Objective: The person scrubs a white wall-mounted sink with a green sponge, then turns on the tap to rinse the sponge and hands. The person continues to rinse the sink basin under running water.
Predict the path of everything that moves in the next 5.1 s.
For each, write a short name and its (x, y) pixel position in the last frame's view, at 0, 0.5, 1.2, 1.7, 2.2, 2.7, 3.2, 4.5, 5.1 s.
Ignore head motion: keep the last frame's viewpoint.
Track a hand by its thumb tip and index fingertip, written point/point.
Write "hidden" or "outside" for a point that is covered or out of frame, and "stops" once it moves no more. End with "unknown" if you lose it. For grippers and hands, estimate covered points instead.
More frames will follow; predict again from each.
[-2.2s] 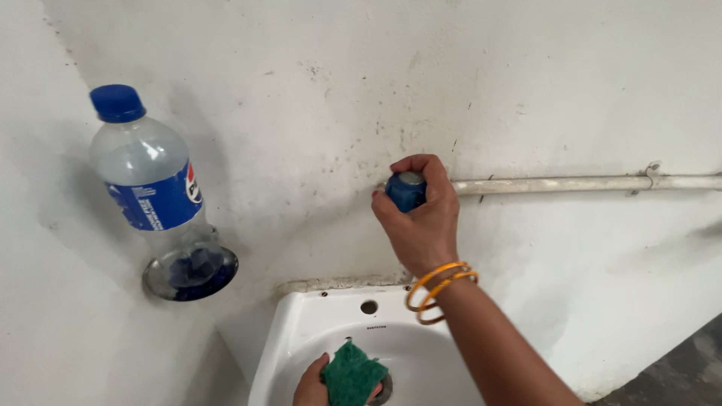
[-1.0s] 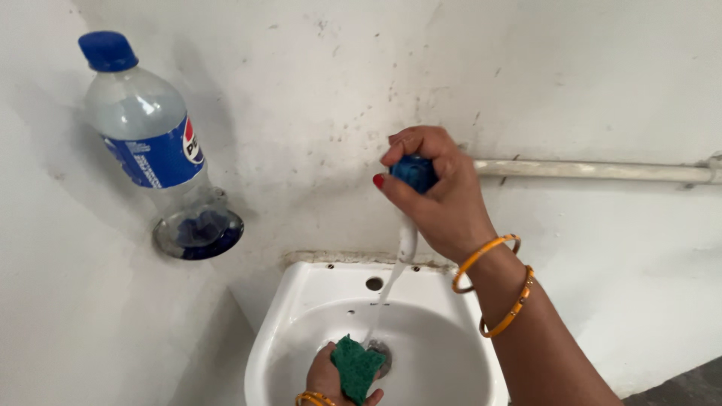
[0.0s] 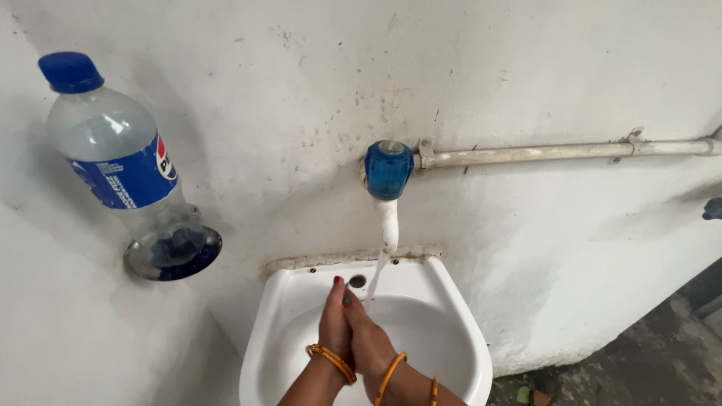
green scrub sponge: (345, 300) hidden hidden hidden (349, 264) (361, 295) (320, 287) (293, 334) (317, 338)
left hand: (340, 284)/(364, 291) (341, 275)/(367, 280) (356, 255)/(374, 260) (347, 241)/(370, 248) (353, 261)/(359, 257) (350, 265)/(363, 273) (311, 275)/(316, 278) (286, 309)/(289, 300) (307, 315)/(312, 305)
right hand: (357, 297)/(347, 302) (353, 285)/(348, 289) (365, 255)/(351, 269) (360, 248)/(343, 259) (363, 244)/(347, 263) (359, 272)/(345, 284) (381, 292)/(367, 291) (342, 308)/(348, 270) (362, 309)/(346, 311)

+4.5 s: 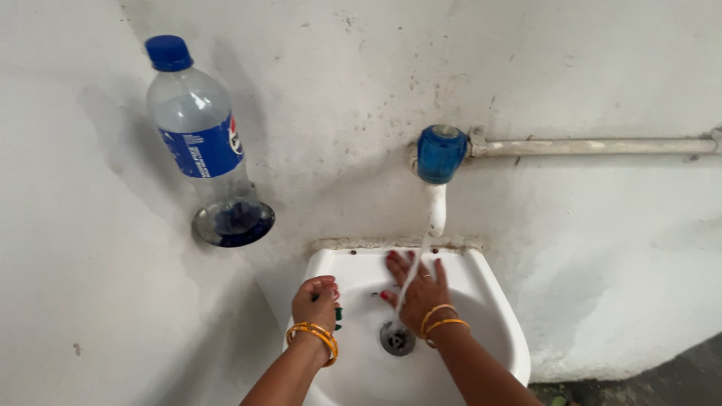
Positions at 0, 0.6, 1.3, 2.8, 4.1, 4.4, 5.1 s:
green scrub sponge: (336, 314) (358, 320) (395, 320) (349, 328) (358, 302) (326, 307) (256, 347)
left hand: (330, 290)/(333, 282) (349, 298)/(354, 289) (389, 292)/(394, 285) (342, 301)/(349, 295) (337, 277)/(344, 271) (307, 280)/(314, 276) (234, 322)/(245, 316)
right hand: (383, 294)/(390, 259) (402, 298)/(386, 298) (435, 255)/(458, 240) (420, 271)/(410, 260) (407, 292)/(396, 286) (372, 272)/(368, 258) (290, 323)/(288, 324)

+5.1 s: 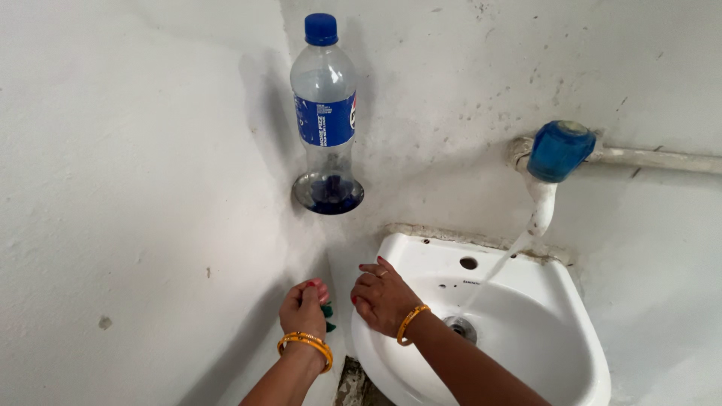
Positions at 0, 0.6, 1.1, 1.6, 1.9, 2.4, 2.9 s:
green scrub sponge: (327, 315) (360, 321) (344, 321) (359, 349) (349, 341) (360, 318) (356, 327)
left hand: (312, 287)/(321, 284) (345, 290)/(355, 289) (330, 292)/(339, 290) (350, 319)/(360, 331) (338, 315)/(345, 314) (347, 290)/(355, 285) (349, 300)/(352, 304)
right hand: (363, 299)/(359, 300) (426, 346)/(413, 347) (466, 251)/(463, 249) (357, 308)/(372, 276) (404, 394)/(407, 359) (486, 289)/(471, 285) (395, 276)/(388, 273)

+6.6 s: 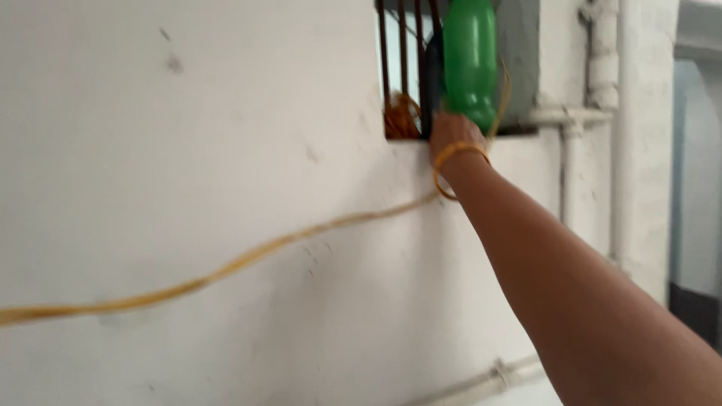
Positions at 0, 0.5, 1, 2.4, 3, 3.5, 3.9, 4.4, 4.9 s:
left hand: outside/(360, 404) (392, 394)/(415, 339) outside outside outside outside outside outside outside
right hand: (438, 121)/(440, 129) (435, 182)/(436, 123) outside outside outside outside outside outside outside

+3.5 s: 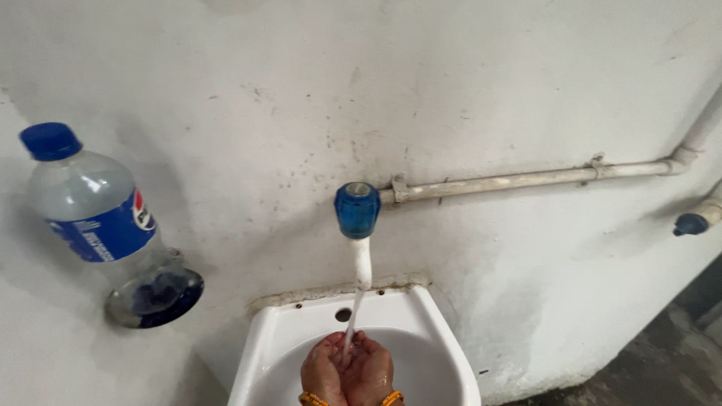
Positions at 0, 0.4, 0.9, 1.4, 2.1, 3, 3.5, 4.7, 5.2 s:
left hand: (328, 348)/(340, 339) (345, 306)/(363, 304) (341, 319)/(356, 317) (344, 307)/(357, 309) (434, 383)/(437, 353) (337, 307)/(346, 300) (326, 288)/(335, 281) (248, 373)/(243, 338) outside
right hand: (363, 340)/(352, 335) (377, 307)/(372, 300) (373, 323)/(371, 319) (375, 313)/(369, 308) (437, 371)/(459, 339) (368, 304)/(364, 308) (363, 289)/(357, 282) (253, 396)/(240, 375) outside

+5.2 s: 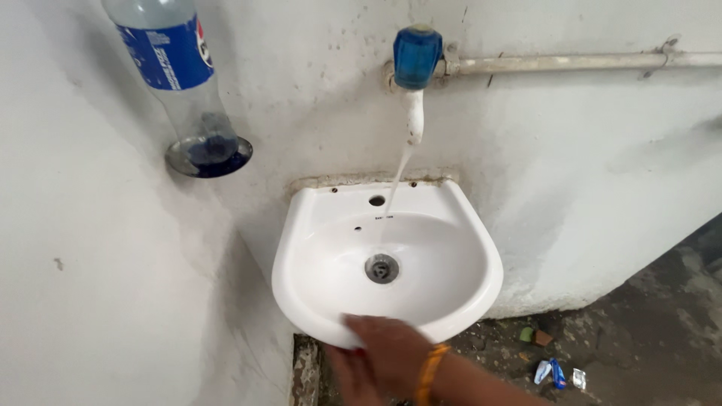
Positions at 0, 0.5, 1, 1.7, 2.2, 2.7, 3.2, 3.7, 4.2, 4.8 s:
left hand: (363, 342)/(365, 325) (368, 280)/(381, 277) (326, 289)/(324, 262) (324, 283)/(315, 265) (358, 249)/(354, 235) (379, 184)/(394, 175) (365, 202)/(379, 192) (365, 331)/(362, 325) (442, 326)/(434, 295) (374, 193)/(384, 185)
right hand: (362, 349)/(352, 318) (400, 208)/(386, 197) (351, 211)/(342, 208) (432, 150)/(414, 153) (404, 197)/(387, 191) (407, 184)/(406, 178) (392, 198)/(386, 196) (380, 327)/(386, 329) (506, 281)/(472, 244) (398, 187)/(389, 184)

